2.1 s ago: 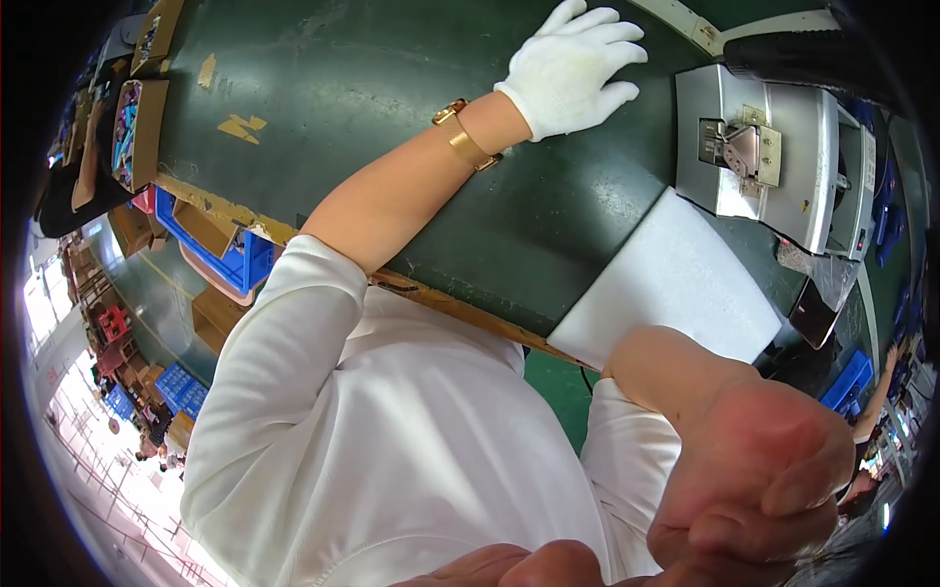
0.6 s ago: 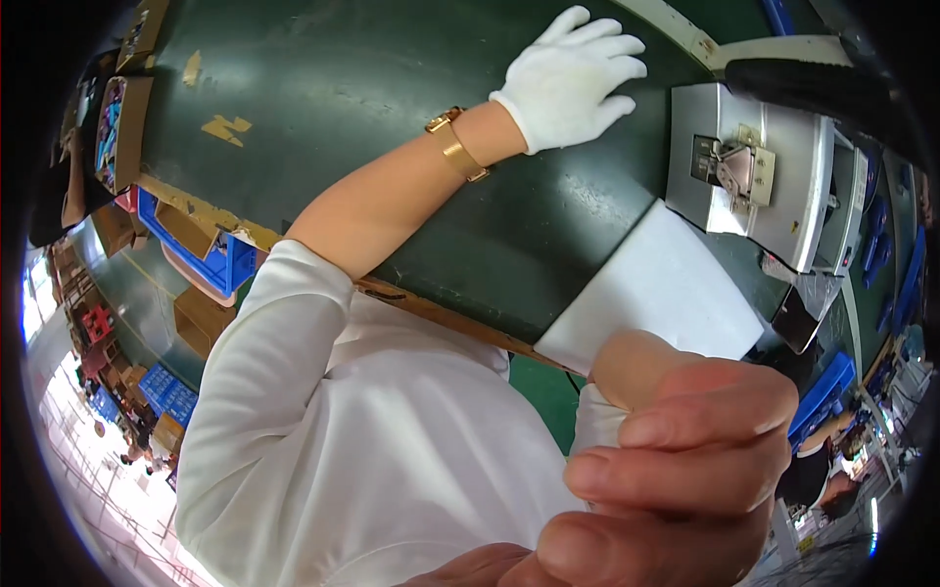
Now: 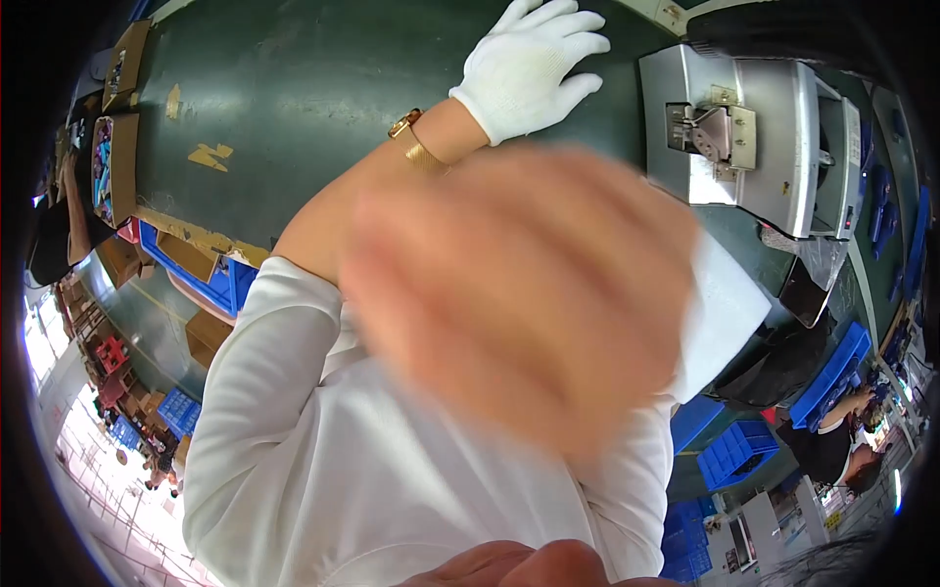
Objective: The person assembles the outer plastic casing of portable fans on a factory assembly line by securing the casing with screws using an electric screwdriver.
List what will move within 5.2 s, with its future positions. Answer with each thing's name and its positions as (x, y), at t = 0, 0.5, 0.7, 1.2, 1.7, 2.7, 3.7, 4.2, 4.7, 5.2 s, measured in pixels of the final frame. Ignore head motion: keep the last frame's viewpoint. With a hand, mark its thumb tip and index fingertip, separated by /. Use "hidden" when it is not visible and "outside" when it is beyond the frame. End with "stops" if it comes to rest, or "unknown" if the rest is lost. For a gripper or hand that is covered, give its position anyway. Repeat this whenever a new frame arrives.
black electric screwdriver: (778, 32) (778, 32) (778, 32) (778, 32) (778, 32) (778, 32) (778, 32) (778, 32) (778, 66) (853, 220)
left hand: (599, 78)/(608, 42) (580, 87)/(591, 53) (578, 94)/(595, 42) (577, 91)/(593, 60) (589, 93)/(599, 58) (587, 91)/(598, 63) (589, 103)/(607, 56) outside outside (561, 78)/(554, 65)
right hand: (412, 269)/(403, 239) (449, 80)/(436, 40) (453, 83)/(440, 42) (471, 72)/(446, 81) (465, 73)/(443, 67) (441, 105)/(449, 101) (455, 80)/(421, 50) (782, 193)/(858, 154) (715, 55)/(801, 52) (791, 112)/(865, 139)

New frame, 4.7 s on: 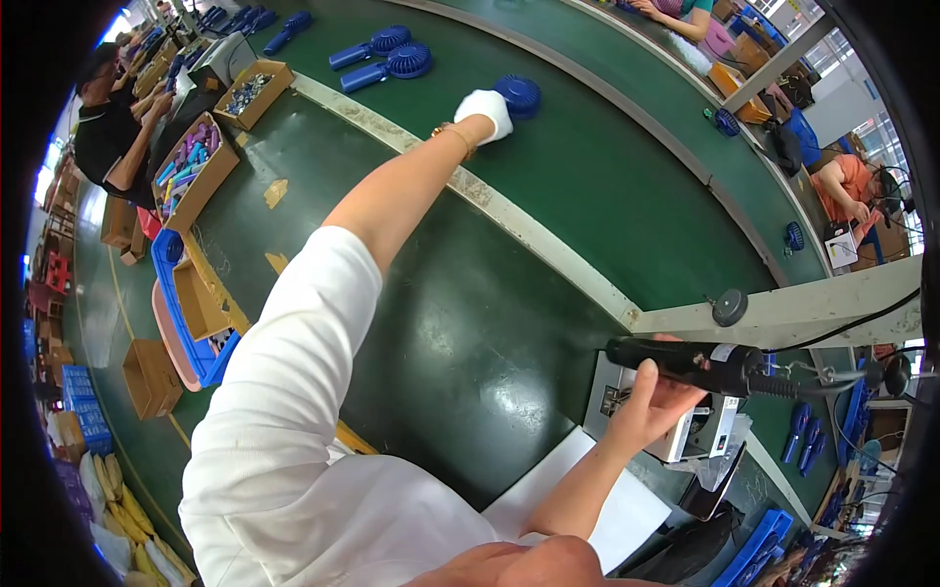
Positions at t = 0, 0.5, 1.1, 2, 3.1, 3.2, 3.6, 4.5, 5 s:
black electric screwdriver: (690, 362) (718, 448) (693, 405) (643, 393) (676, 405) (676, 405) (652, 394) (700, 426) (690, 409)
blue portable fan: (505, 100) (574, 363) (590, 402) (554, 401) (583, 402) (582, 403) (580, 395) (713, 291) (713, 291)
blue portable fan: (391, 66) (391, 66) (391, 66) (391, 66) (391, 66) (391, 66) (391, 66) (482, 210) (576, 380)
left hand: (511, 128)/(496, 115) (557, 357)/(555, 344) (561, 387)/(562, 376) (564, 387)/(563, 380) (567, 412)/(560, 395) (567, 412)/(560, 395) (566, 409)/(560, 388) (545, 221)/(537, 186) (563, 388)/(565, 378)
right hand: (648, 365)/(709, 352) (679, 398)/(730, 401) (645, 373)/(688, 354) (578, 366)/(625, 351) (628, 370)/(679, 356) (625, 369)/(676, 355) (598, 358)/(646, 349) (653, 379)/(702, 383) (649, 378)/(691, 359)

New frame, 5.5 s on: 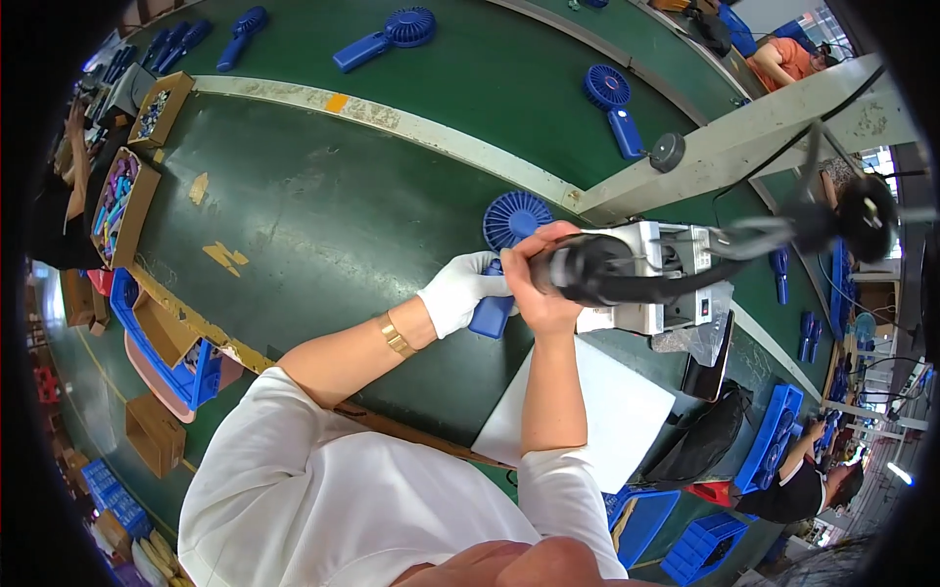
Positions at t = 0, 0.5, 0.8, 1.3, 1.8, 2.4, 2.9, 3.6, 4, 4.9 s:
black electric screwdriver: (582, 269) (681, 308) (669, 272) (626, 267) (618, 268) (662, 276) (662, 270) (667, 280) (662, 287) (647, 261)
blue portable fan: (507, 257) (509, 258) (510, 258) (512, 256) (517, 256) (592, 120) stops
blue portable fan: (388, 38) (388, 38) (388, 38) (388, 38) (388, 38) (449, 52) (138, 119) (131, 138) stops
blue portable fan: (242, 35) (242, 35) (242, 35) (242, 35) (242, 35) (242, 35) (242, 35) (242, 35) (242, 35) (506, 270)
left hand: (513, 277)/(512, 272) (527, 295)/(520, 276) (530, 309)/(522, 282) (532, 311)/(521, 295) (530, 304)/(520, 281) (417, 84)/(415, 71) (149, 139)/(150, 148) (142, 153)/(124, 164) (297, 51)/(279, 59) (515, 289)/(513, 278)
right hand: (507, 254)/(548, 225) (609, 257)/(660, 248) (594, 238)/(647, 224) (554, 241)/(606, 219) (548, 242)/(605, 224) (609, 247)/(661, 233) (613, 232)/(665, 218) (620, 250)/(675, 234) (610, 255)/(670, 241) (583, 240)/(628, 215)

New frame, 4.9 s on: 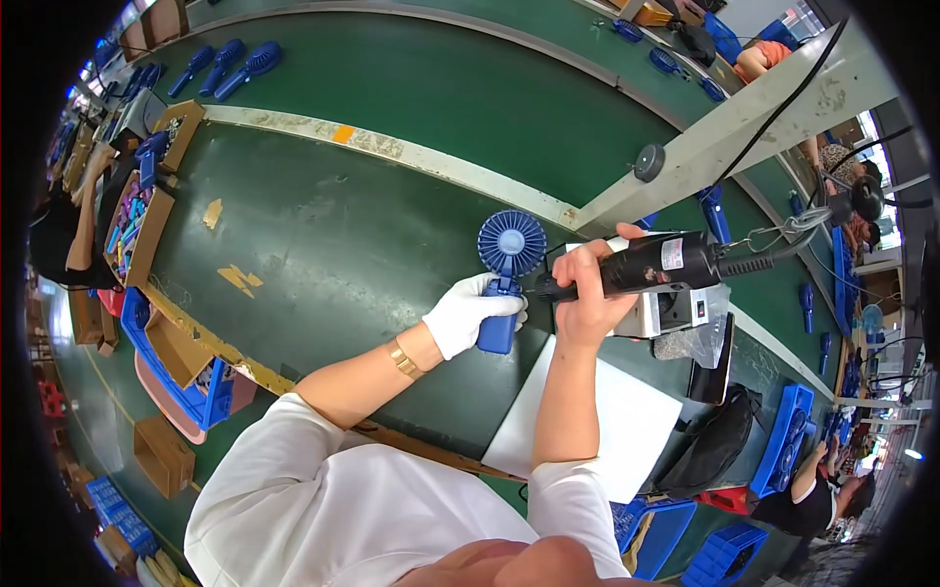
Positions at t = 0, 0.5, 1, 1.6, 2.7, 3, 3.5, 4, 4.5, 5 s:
black electric screwdriver: (640, 267) (602, 266) (652, 292) (639, 267) (687, 312) (667, 294) (661, 288) (666, 281) (644, 266) (665, 275)
blue portable fan: (505, 274) (500, 270) (503, 275) (511, 277) (502, 247) (559, 116) stops
blue portable fan: (250, 69) (250, 69) (250, 69) (250, 69) (250, 69) (250, 69) (365, 70) (505, 274) stops
left hand: (518, 304)/(516, 295) (516, 300)/(517, 290) (519, 307)/(516, 297) (531, 329)/(526, 312) (528, 294)/(520, 273) (423, 83)/(402, 65) (358, 101)/(355, 77) (514, 300)/(514, 292) stops
right hand: (579, 252)/(620, 225) (522, 264)/(560, 232) (599, 262)/(630, 240) (573, 252)/(613, 222) (617, 271)/(680, 262) (606, 263)/(658, 252) (593, 266)/(649, 242) (600, 264)/(650, 239) (610, 275)/(619, 223) (606, 257)/(641, 237)

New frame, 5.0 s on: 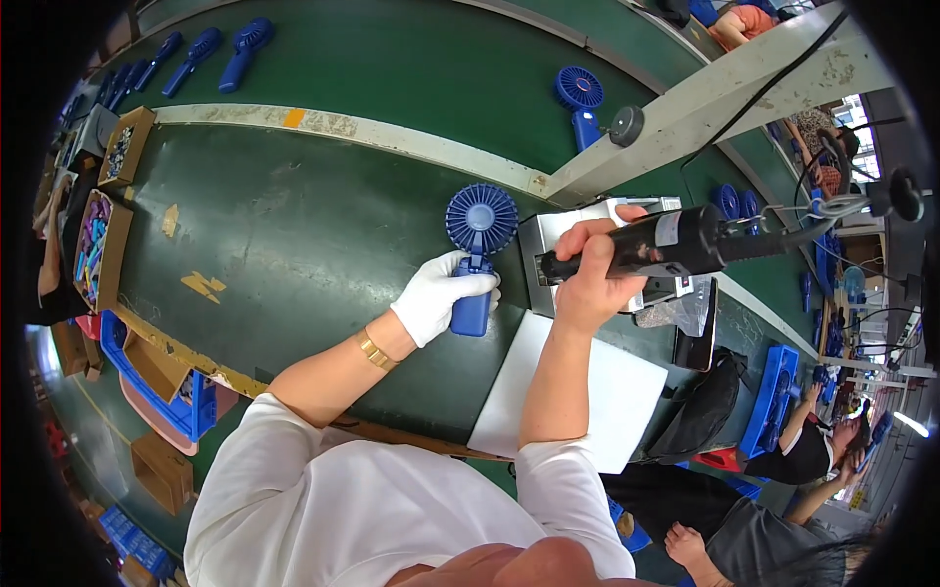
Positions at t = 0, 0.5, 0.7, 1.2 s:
black electric screwdriver: (646, 247) (620, 239) (577, 242) (532, 221)
right hand: (581, 229)/(618, 206) (576, 245)/(583, 196) (501, 245)/(539, 205) (467, 251)/(512, 201)

